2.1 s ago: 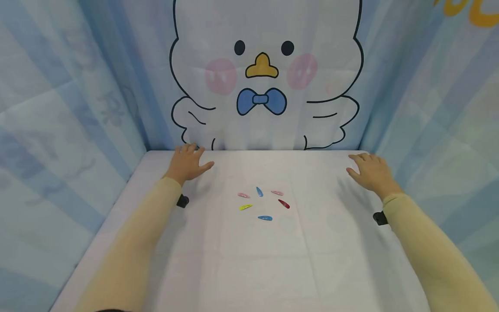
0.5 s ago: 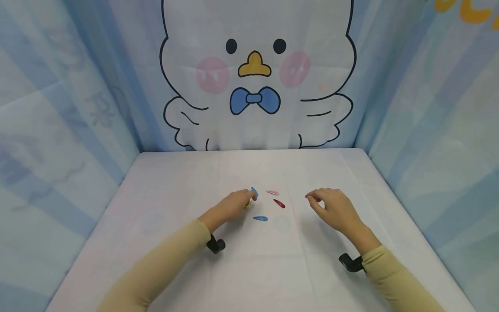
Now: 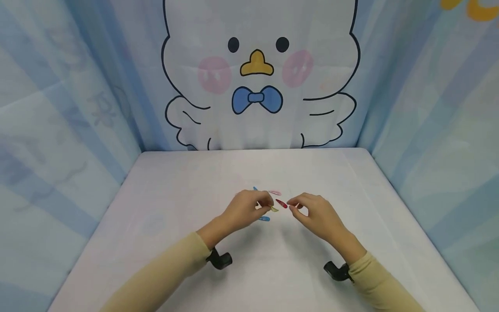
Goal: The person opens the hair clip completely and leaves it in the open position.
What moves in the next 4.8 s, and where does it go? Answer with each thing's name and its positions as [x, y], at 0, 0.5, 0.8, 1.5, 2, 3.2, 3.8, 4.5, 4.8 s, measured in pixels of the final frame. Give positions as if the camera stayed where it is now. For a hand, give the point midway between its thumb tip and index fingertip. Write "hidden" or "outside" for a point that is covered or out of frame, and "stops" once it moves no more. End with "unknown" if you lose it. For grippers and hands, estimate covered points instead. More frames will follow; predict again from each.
yellow snap hair clip: [273, 209] [278, 205] [278, 205] [284, 201] [283, 200] [276, 199] [259, 203] [247, 221] [247, 221]
left hand: [272, 207] [274, 204] [274, 205] [275, 198] [273, 199] [266, 202] [250, 207] [239, 222] [238, 223]
right hand: [290, 206] [286, 210] [286, 205] [289, 202] [289, 204] [283, 201] [278, 206] [269, 210] [268, 215]

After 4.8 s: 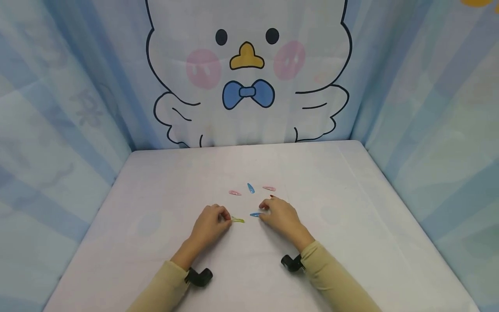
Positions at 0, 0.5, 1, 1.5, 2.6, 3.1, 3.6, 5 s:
blue snap hair clip: [257, 214] [258, 214] [254, 212] [253, 208] [265, 204] [260, 202] hidden [264, 200]
left hand: [232, 221] [229, 218] [237, 211] [251, 208] [258, 206] [257, 210] [262, 217] [255, 212]
right hand: [261, 212] [264, 215] [261, 213] [262, 209] [273, 207] [278, 212] [286, 215] [271, 204]

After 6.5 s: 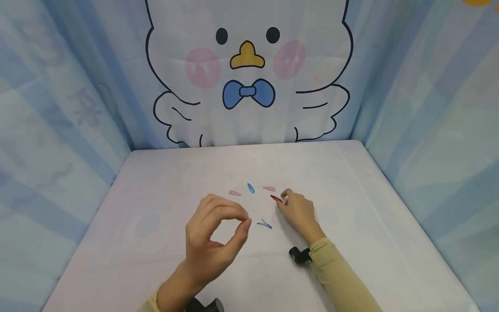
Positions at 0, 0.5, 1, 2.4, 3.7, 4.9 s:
red snap hair clip: [276, 198] [276, 199] [275, 198] [276, 223] [280, 228] [280, 195]
left hand: [249, 216] [247, 215] [251, 209] [264, 218] [262, 222] [253, 209]
right hand: [280, 200] [282, 205] [282, 203] [286, 221] [288, 233] [291, 201]

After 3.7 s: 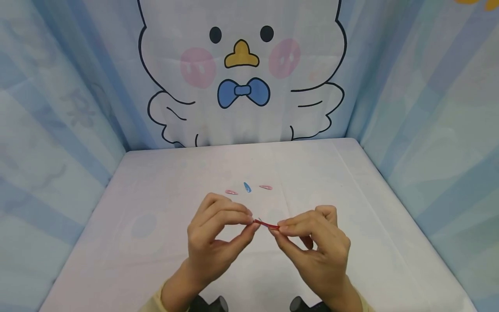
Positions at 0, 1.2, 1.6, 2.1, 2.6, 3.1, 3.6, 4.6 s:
red snap hair clip: [267, 224] [273, 193] [272, 198] [273, 211] [276, 210] stops
pink snap hair clip: [232, 192] [232, 192] [232, 192] hidden hidden hidden hidden [256, 199]
left hand: [256, 220] [247, 207] [244, 204] [244, 197] [247, 190] [239, 192] [236, 196] [257, 199]
right hand: [281, 231] [286, 199] [280, 202] [281, 211] [282, 209] [283, 205] [284, 195] [277, 202]

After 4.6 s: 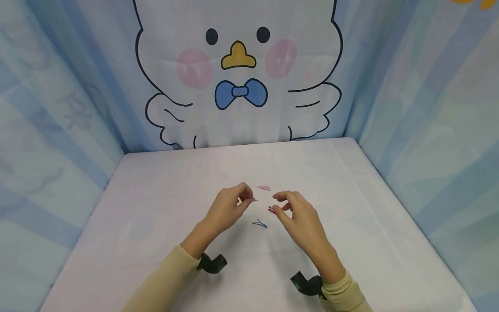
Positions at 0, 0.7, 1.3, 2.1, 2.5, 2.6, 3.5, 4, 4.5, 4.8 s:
pink snap hair clip: [253, 199] [263, 207] [267, 209] [276, 218] [282, 209] [281, 207] [291, 203] [299, 216] stops
left hand: [254, 199] [262, 209] [260, 208] [266, 215] [270, 214] [270, 213] [251, 187] [251, 184] [249, 188] [248, 191]
right hand: [275, 203] [271, 208] [279, 210] [291, 218] [292, 209] [290, 207] [300, 208] [307, 217] stops

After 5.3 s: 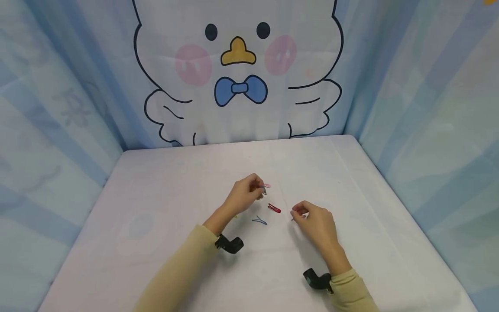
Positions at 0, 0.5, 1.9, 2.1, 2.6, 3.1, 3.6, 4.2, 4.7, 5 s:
blue snap hair clip: [264, 191] [285, 195] [280, 208] [279, 209] [278, 207] [261, 190] [247, 192] [241, 201] stops
left hand: [265, 188] [280, 201] [270, 209] [270, 210] [270, 211] [252, 194] [241, 192] [237, 200] stops
right hand: [293, 210] [282, 198] [286, 208] [286, 210] [285, 209] [288, 197] [285, 195] [281, 189] [271, 183] [267, 181]

